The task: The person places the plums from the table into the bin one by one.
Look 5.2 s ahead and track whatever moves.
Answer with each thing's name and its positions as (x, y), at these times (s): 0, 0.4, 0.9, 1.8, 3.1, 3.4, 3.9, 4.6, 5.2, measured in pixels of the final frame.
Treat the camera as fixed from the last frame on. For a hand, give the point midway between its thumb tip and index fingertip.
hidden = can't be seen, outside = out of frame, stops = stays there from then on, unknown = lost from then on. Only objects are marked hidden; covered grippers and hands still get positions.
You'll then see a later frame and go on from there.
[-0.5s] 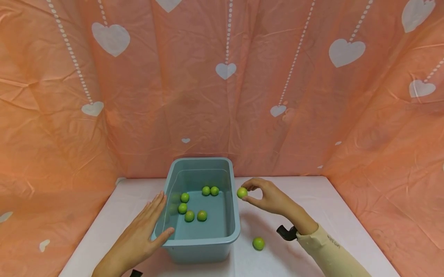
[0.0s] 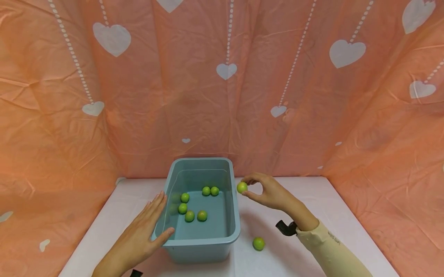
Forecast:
green plum: (242, 187) (234, 185) (223, 186) (208, 192) (200, 199) (200, 201) (201, 202) (217, 237) (217, 237)
right hand: (239, 191) (232, 189) (220, 189) (206, 194) (197, 202) (197, 203) (198, 204) (195, 200) (194, 190)

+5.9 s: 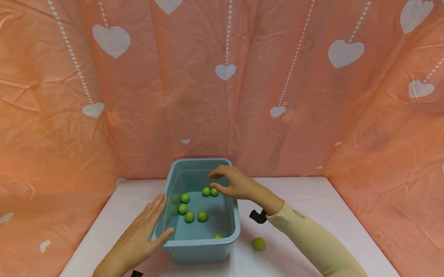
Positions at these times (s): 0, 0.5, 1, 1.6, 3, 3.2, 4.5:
right hand: (207, 183) (220, 184) (232, 188) (241, 202) (254, 236) stops

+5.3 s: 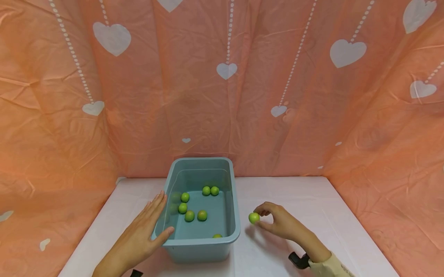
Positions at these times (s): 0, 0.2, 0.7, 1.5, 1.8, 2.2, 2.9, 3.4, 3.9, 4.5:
green plum: (254, 218) (252, 213) (251, 203) (247, 190) (242, 187) (234, 185) (218, 188) (208, 192) (204, 196) (202, 199)
right hand: (252, 221) (250, 216) (249, 206) (245, 193) (240, 190) (232, 188) (217, 191) (207, 195) (202, 198) (200, 201)

